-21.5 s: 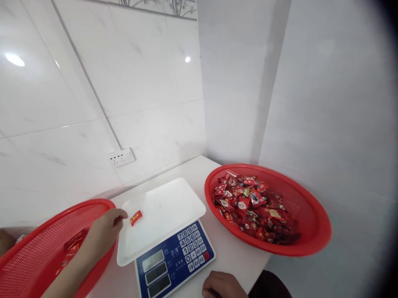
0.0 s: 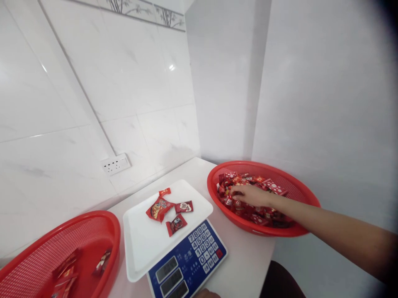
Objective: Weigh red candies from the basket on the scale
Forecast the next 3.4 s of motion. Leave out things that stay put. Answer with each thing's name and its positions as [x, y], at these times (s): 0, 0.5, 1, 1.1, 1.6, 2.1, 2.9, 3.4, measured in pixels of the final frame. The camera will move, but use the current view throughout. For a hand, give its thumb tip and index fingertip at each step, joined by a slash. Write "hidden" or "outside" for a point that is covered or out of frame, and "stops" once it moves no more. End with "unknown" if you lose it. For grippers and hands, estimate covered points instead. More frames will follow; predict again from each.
red and white candy packet: hidden hidden hidden [231, 190] [171, 214] [157, 243] stops
dark red candy with round label: hidden hidden hidden hidden [197, 210] outside outside outside
right hand: [234, 196]/[232, 199] [244, 189]/[243, 187] [237, 202]/[233, 201] [230, 194]/[231, 194] [174, 201]/[174, 197] [215, 283]/[211, 288] outside outside

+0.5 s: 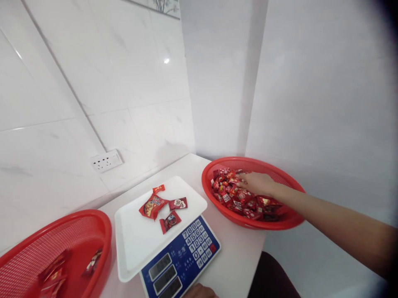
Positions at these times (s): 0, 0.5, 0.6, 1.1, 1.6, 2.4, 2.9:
red and white candy packet: hidden hidden [225, 185] [164, 211] [150, 241] stops
dark red candy with round label: hidden hidden hidden [191, 207] outside outside outside
right hand: [237, 184]/[237, 182] [230, 197]/[227, 196] [224, 189]/[225, 190] [167, 198]/[167, 194] [208, 278]/[204, 282] outside outside

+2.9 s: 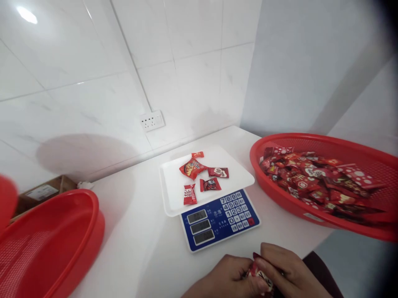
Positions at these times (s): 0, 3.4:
red paw-print packet: [359, 177] [304, 155]
right hand: [252, 261]/[267, 282] [316, 161]/[308, 146]

